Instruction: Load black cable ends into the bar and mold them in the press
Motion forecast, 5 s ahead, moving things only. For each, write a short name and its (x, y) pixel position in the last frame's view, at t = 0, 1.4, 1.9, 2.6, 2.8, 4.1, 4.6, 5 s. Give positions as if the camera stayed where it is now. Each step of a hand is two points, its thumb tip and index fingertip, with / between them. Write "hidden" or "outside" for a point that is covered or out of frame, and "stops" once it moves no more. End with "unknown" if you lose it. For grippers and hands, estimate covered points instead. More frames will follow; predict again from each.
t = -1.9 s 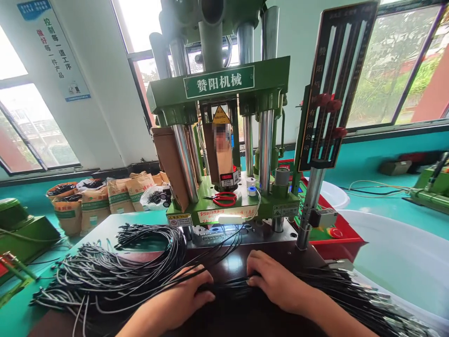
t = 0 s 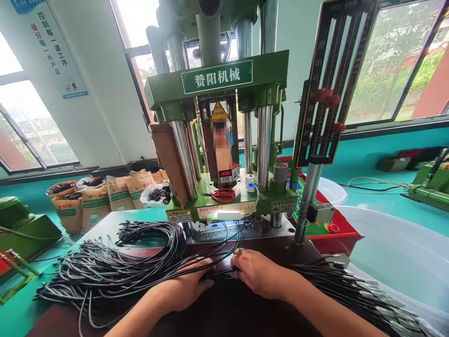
small bunch of black cables with bare metal plugs: (222, 274) (228, 263) (233, 268) (229, 267) (230, 265) hidden hidden hidden
left hand: (211, 281)/(213, 265) (207, 269)/(207, 257) (216, 274)/(212, 276) (214, 267)/(211, 261) (213, 267)/(212, 263) unknown
right hand: (235, 274)/(237, 275) (335, 254)/(322, 250) (343, 259)/(322, 249) (302, 286)/(283, 240) (314, 261)/(304, 257) (312, 284)/(272, 251) (250, 235)/(241, 231) (246, 238)/(244, 237)

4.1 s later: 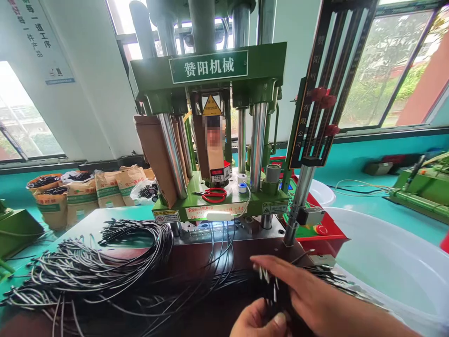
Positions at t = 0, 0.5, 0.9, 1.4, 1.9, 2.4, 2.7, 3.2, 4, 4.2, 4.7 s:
small bunch of black cables with bare metal plugs: hidden hidden hidden (247, 296) (256, 300) (256, 301) (256, 301) (244, 293) (258, 295) stops
long dark metal holder bar: hidden hidden hidden (272, 260) (271, 268) (268, 268) (268, 271) (276, 272) (275, 277) stops
right hand: (297, 289)/(259, 254) (238, 237)/(229, 233) (235, 239)/(233, 238) (288, 286)/(278, 268) (285, 280)/(270, 267) (283, 282)/(269, 270) (281, 285)/(270, 270) (291, 284)/(279, 272) (289, 285)/(272, 276) stops

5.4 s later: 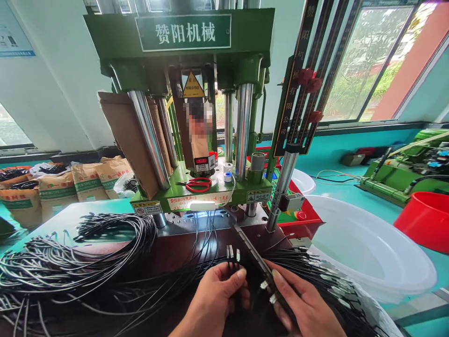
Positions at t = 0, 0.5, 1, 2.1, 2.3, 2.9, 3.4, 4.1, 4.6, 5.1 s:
small bunch of black cables with bare metal plugs: (240, 284) (242, 292) (240, 293) (240, 294) (241, 294) (245, 294) (244, 297) (242, 301) (244, 304) (244, 306)
long dark metal holder bar: (261, 267) (262, 271) (260, 271) (260, 273) (262, 273) (260, 273) (257, 274) (261, 276) (260, 277) (259, 280)
left hand: (250, 272)/(246, 274) (253, 280)/(248, 290) (251, 281)/(246, 292) (247, 276)/(243, 277) (236, 269)/(233, 266) (251, 272)/(245, 278) (246, 272)/(243, 286) (238, 269)/(232, 270) (240, 266)/(235, 275) (242, 270)/(235, 279)
right hand: (271, 271)/(259, 262) (271, 274)/(258, 265) (270, 276)/(257, 267) (270, 277)/(257, 267) (275, 281)/(261, 269) (271, 280)/(257, 270) (269, 284)/(255, 270) (274, 284)/(259, 272) (273, 284)/(258, 273) (271, 289)/(256, 277)

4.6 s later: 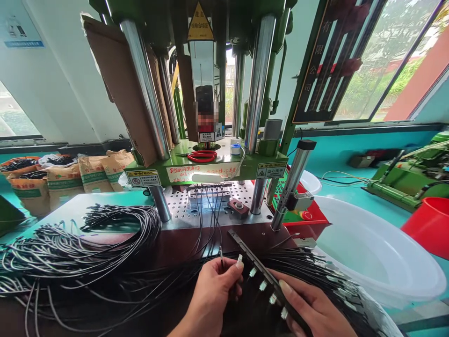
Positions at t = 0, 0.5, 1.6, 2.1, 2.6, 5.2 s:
small bunch of black cables with bare metal plugs: (248, 300) (249, 302) (244, 302) (244, 303) (245, 279) (244, 251)
long dark metal holder bar: (265, 274) (264, 276) hidden hidden (262, 260) (257, 234)
left hand: (245, 263)/(239, 271) (247, 267)/(239, 275) (239, 265)/(240, 278) (238, 264)/(238, 278) (223, 248)/(220, 244) unknown

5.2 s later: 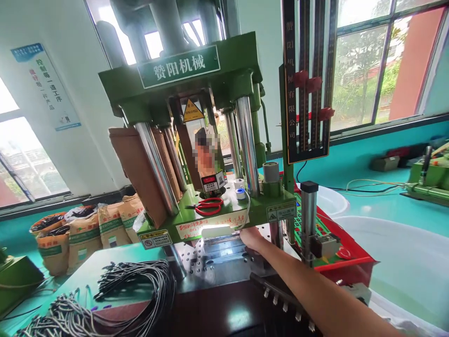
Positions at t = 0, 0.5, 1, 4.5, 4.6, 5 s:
small bunch of black cables with bare metal plugs: (274, 316) (274, 316) (274, 316) (225, 279) (231, 282) (237, 282)
right hand: (234, 228)/(235, 230) (234, 267)/(240, 268) (250, 272)/(251, 271) (227, 242)/(228, 241) (233, 241)/(233, 240) (239, 244)/(235, 244)

